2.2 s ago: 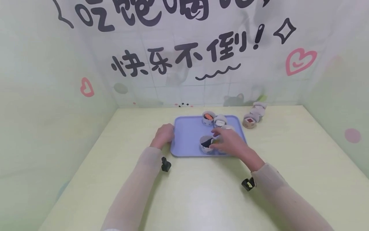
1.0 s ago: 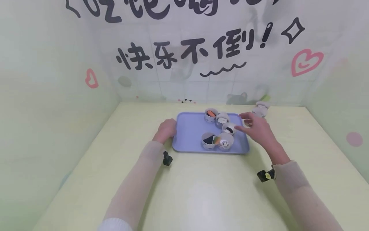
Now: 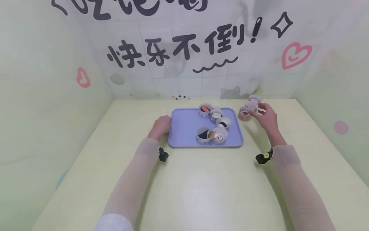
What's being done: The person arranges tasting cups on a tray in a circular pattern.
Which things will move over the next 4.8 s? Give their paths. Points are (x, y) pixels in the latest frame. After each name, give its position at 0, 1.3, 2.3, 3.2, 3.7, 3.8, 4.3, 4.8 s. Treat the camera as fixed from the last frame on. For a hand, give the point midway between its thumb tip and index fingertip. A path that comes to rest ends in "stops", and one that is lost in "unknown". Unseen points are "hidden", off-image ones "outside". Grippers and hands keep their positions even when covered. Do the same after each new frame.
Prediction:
tasting cup with red square sushi piece: (245, 114) (245, 114) (245, 114) (243, 108) (231, 109) (227, 109) (210, 112) (200, 119)
right hand: (249, 107) (244, 113) (244, 111) (241, 107) (229, 108) (226, 108) (208, 110) (196, 116)

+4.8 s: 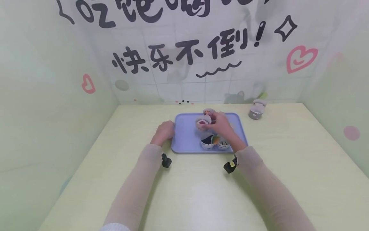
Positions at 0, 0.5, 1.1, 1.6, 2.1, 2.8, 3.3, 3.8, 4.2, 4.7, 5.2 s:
tasting cup with red square sushi piece: (204, 124) (199, 130) (197, 133) stops
right hand: (199, 120) (194, 126) (194, 130) (193, 129) (202, 118) (224, 110) (243, 107) (254, 108) stops

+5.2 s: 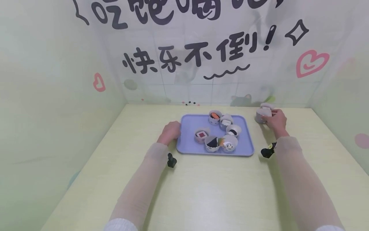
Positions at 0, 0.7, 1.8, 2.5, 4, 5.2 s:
grey tasting cup with white sushi piece: (263, 115) (260, 114) (231, 115) (215, 117) (202, 124) (202, 125)
right hand: (262, 114) (257, 112) (229, 112) (211, 114) (200, 123) (212, 116)

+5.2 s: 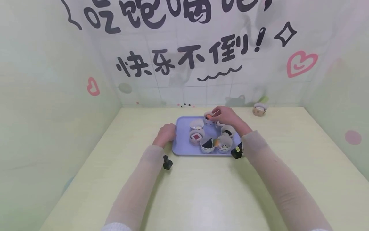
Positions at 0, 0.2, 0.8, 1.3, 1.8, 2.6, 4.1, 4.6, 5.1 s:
pinkish beige tasting cup: (259, 110) (259, 110) (259, 110) (260, 109) (260, 108) (259, 110) (209, 105) (197, 108) (196, 116)
right hand: (206, 117) (210, 115) (227, 111) (243, 104) (255, 104) (255, 109) (205, 103) (192, 107) (192, 116)

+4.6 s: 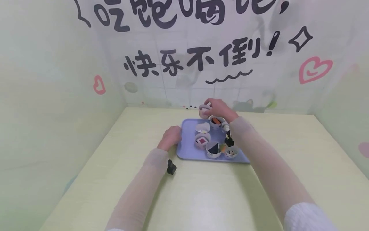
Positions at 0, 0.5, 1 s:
pinkish beige tasting cup: (205, 112) (203, 119) (205, 124)
right hand: (200, 110) (199, 118) (201, 122)

